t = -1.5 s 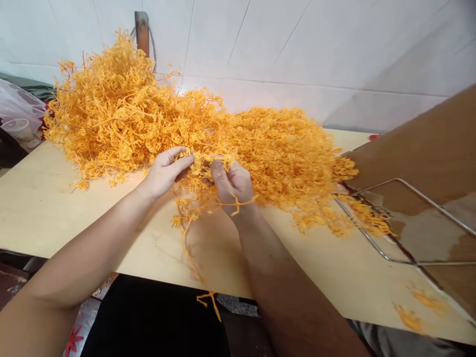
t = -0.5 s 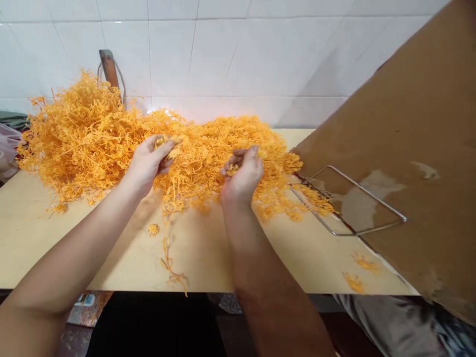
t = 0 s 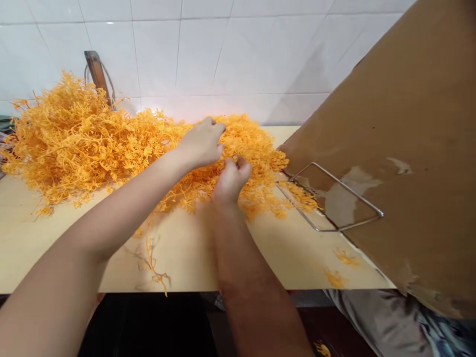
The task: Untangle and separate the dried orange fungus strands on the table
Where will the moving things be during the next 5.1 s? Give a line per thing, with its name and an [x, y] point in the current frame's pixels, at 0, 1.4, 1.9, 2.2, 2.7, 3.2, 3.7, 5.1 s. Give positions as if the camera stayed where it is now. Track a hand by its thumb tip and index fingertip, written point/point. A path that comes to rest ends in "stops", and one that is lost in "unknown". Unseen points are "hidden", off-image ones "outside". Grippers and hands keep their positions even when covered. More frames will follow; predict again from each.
tangled orange branching strand: [170, 196] hidden hidden hidden [140, 188] [153, 195] [163, 186] [149, 191]
right hand: [229, 156]/[230, 153] [102, 267]/[103, 237] [162, 176]/[163, 173] [175, 164]/[178, 165] [182, 157]/[181, 150] [169, 184]/[175, 178] [187, 177]/[181, 166] [144, 214]/[142, 220]

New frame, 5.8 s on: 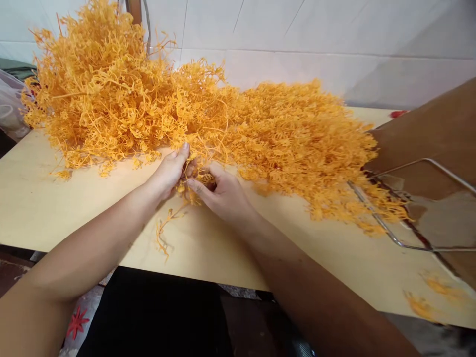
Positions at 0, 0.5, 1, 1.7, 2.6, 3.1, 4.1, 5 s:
tangled orange branching strand: [196, 169] [191, 172] [194, 169] [190, 163] [179, 160] [194, 163] [196, 176] [203, 172]
left hand: [190, 137]/[190, 160] [178, 140]/[181, 155] [181, 137]/[184, 156] [174, 138]/[177, 153] [156, 136]/[162, 150] [172, 135]/[186, 141] [193, 153]/[194, 163] [206, 156]/[204, 172]
right hand: [189, 182]/[198, 181] [177, 226]/[204, 236] [203, 169]/[209, 172] [171, 224]/[172, 233] [158, 246]/[172, 256] [185, 186]/[192, 195] [191, 207]/[200, 218] [211, 169]/[203, 169]

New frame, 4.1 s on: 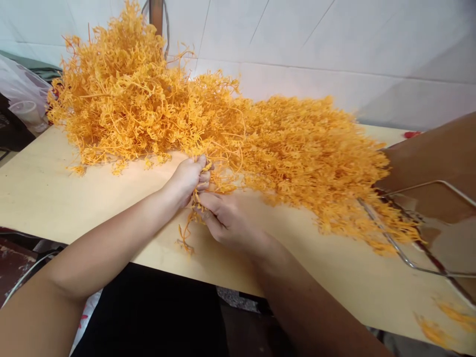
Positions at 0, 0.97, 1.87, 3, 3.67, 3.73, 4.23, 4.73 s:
tangled orange branching strand: [208, 178] [215, 176] [215, 178] [214, 167] [245, 158] [250, 163] [250, 157] [224, 171]
left hand: [206, 157]/[207, 166] [218, 161]/[215, 176] [219, 163]/[214, 179] [218, 169]/[213, 182] [233, 179]/[216, 195] [229, 179]/[213, 194] [224, 183]/[212, 195] [214, 186]/[205, 193]
right hand: [201, 209]/[210, 220] [224, 173]/[215, 173] [206, 197]/[200, 196] [210, 158]/[223, 169] [301, 121]/[286, 145] [311, 121]/[298, 140] [313, 124]/[305, 125] [224, 162]/[217, 159]

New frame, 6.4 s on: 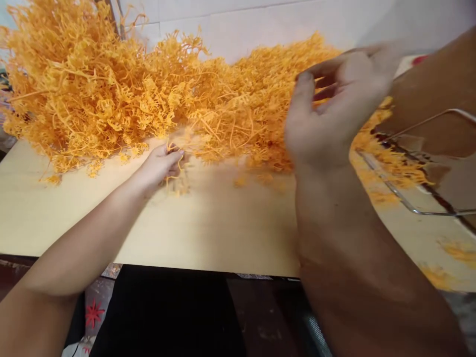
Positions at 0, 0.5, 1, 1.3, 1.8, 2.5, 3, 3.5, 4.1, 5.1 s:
tangled orange branching strand: [197, 144] [180, 141] [174, 136] [182, 142] [185, 142] [176, 150] [176, 146] [186, 146] [172, 144] [172, 147]
left hand: [187, 154]/[182, 156] [159, 134]/[152, 141] [150, 130]/[147, 141] [168, 148]/[163, 155] [190, 162]/[176, 144] [171, 148]/[169, 151] [167, 142]/[162, 145] [186, 150]/[180, 156] [184, 147]/[178, 144] [173, 148]/[167, 136]
right hand: [300, 80]/[294, 81] [202, 158]/[208, 144] [198, 149]/[204, 147] [201, 135]/[205, 140] [195, 138]/[200, 145] [179, 174]/[186, 164] [207, 136]/[213, 140] [210, 143]/[216, 146] [173, 178]/[180, 185] [164, 173]/[172, 163]

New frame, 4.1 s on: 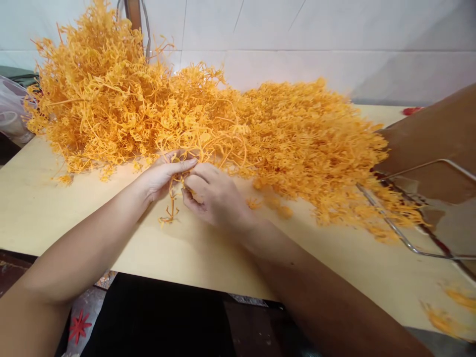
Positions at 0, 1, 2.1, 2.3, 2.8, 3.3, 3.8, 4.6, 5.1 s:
tangled orange branching strand: [190, 159] [188, 161] [202, 161] [199, 161] [206, 161] [193, 159] [190, 162] [195, 160] [199, 162]
left hand: [201, 162]/[193, 158] [189, 161]/[183, 150] [194, 167]/[191, 162] [203, 167]/[200, 163] [193, 176]/[198, 174] [197, 152]/[196, 161] [193, 165]/[186, 152] [204, 167]/[201, 157] [211, 176]/[207, 169]
right hand: [186, 190]/[193, 198] [178, 185]/[186, 176] [290, 126]/[292, 124] [218, 157]/[224, 150] [244, 145]/[247, 142] [209, 169]/[215, 168] [195, 181]/[194, 183] [225, 158]/[226, 155] [205, 163]/[208, 170]

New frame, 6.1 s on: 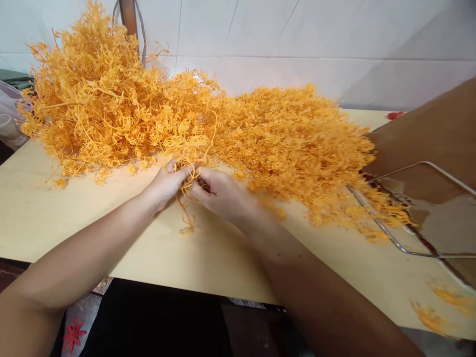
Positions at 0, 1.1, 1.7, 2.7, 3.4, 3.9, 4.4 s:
tangled orange branching strand: [190, 169] [202, 170] [195, 167] [197, 173] [194, 173] [187, 173] [178, 160]
left hand: [199, 167]/[193, 166] [194, 188]/[202, 175] [198, 174]/[200, 171] [192, 190]/[199, 181] [210, 174]/[202, 165] [199, 167]/[194, 163] [178, 172]/[173, 159]
right hand: [193, 186]/[200, 190] [214, 155]/[219, 171] [223, 171]/[216, 159] [244, 148]/[256, 157] [199, 177]/[200, 184] [188, 182]/[191, 189] [174, 233]/[170, 245]

